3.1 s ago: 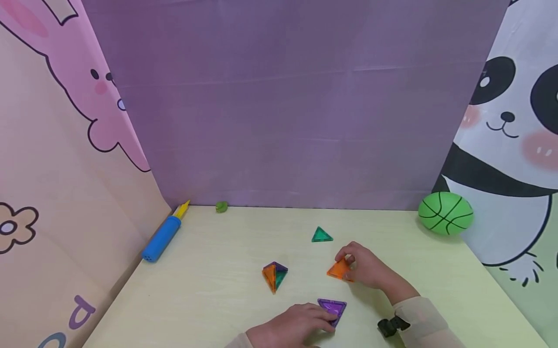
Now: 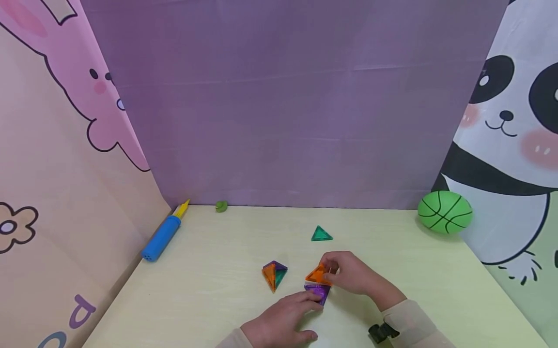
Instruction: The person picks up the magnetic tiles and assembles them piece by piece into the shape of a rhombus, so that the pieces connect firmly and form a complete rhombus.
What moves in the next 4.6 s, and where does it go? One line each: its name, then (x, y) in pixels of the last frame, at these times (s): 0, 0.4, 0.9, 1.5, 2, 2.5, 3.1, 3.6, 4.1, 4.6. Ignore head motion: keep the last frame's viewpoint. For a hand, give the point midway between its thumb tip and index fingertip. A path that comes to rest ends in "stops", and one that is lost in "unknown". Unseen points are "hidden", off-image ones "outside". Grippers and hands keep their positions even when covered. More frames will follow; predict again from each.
right hand: (331, 270) (329, 272) (328, 273) (329, 275) (329, 274) (330, 263) (336, 243) (334, 235) (331, 230) (327, 231)

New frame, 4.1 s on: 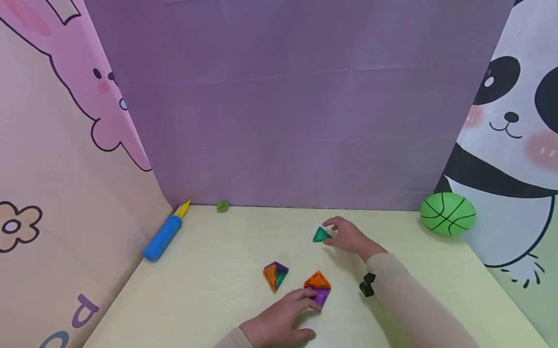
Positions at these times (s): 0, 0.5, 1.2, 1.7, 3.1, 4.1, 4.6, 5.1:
green triangular magnetic tile: (322, 236) (321, 236) (319, 236) (317, 238) (324, 239) (328, 246) (330, 249) (336, 255)
right hand: (332, 231) (329, 232) (328, 235) (326, 237) (333, 234) (337, 237) (342, 242) (349, 250)

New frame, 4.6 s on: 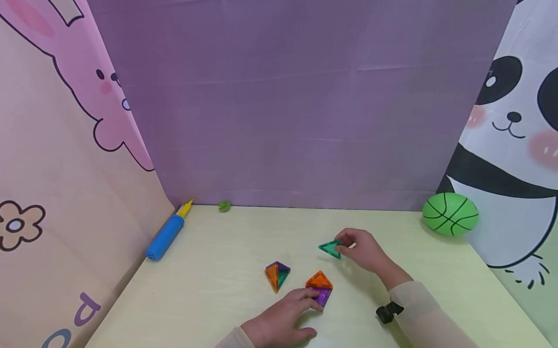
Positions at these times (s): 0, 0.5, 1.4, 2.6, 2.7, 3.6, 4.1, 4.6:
orange triangular magnetic tile: (319, 281) (319, 281) (319, 281) (324, 284) (324, 284) (327, 287) stops
green triangular magnetic tile: (331, 248) (338, 255) (346, 269) (338, 295) (338, 295) (334, 305) stops
right hand: (344, 242) (350, 250) (359, 263) (349, 285) (349, 286) (346, 296) stops

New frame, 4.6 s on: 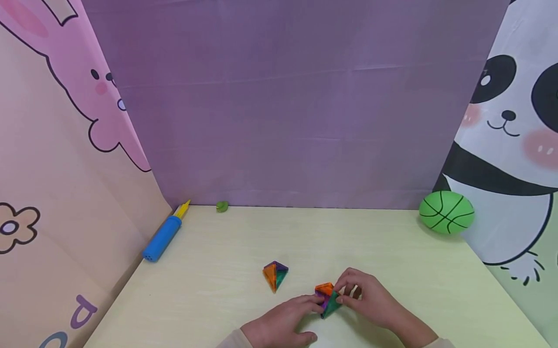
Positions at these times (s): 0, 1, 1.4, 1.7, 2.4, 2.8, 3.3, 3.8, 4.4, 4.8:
purple triangular magnetic tile: (323, 302) (324, 303) (324, 303) (325, 302) (329, 294) stops
orange triangular magnetic tile: (325, 289) (325, 291) (325, 290) (326, 288) (333, 283) stops
green triangular magnetic tile: (331, 305) (332, 306) (332, 306) (333, 304) (338, 297) (342, 297) (343, 297) (343, 297) stops
orange, green and purple magnetic tile pyramid: (276, 276) (276, 276) (276, 276) (276, 276) (276, 276) (276, 276) (276, 276) (276, 276) (277, 282) (280, 289)
left hand: (330, 319) (331, 321) (332, 317) (331, 308) (306, 272) (289, 265) (287, 268) (288, 272) (289, 277) (292, 281)

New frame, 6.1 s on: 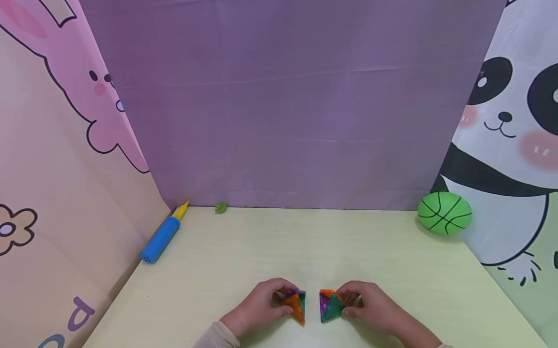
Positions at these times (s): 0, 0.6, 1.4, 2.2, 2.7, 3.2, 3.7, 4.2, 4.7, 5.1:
green triangular magnetic tile: (333, 308) (331, 311) (328, 312) (324, 309) (323, 307) (323, 306) stops
orange, green and purple magnetic tile pyramid: (297, 305) (303, 309) (306, 311) (306, 311) (306, 310) (306, 309) (307, 307) stops
right hand: (347, 300) (345, 303) (344, 303) (344, 301) (344, 297) (343, 295) (342, 293) stops

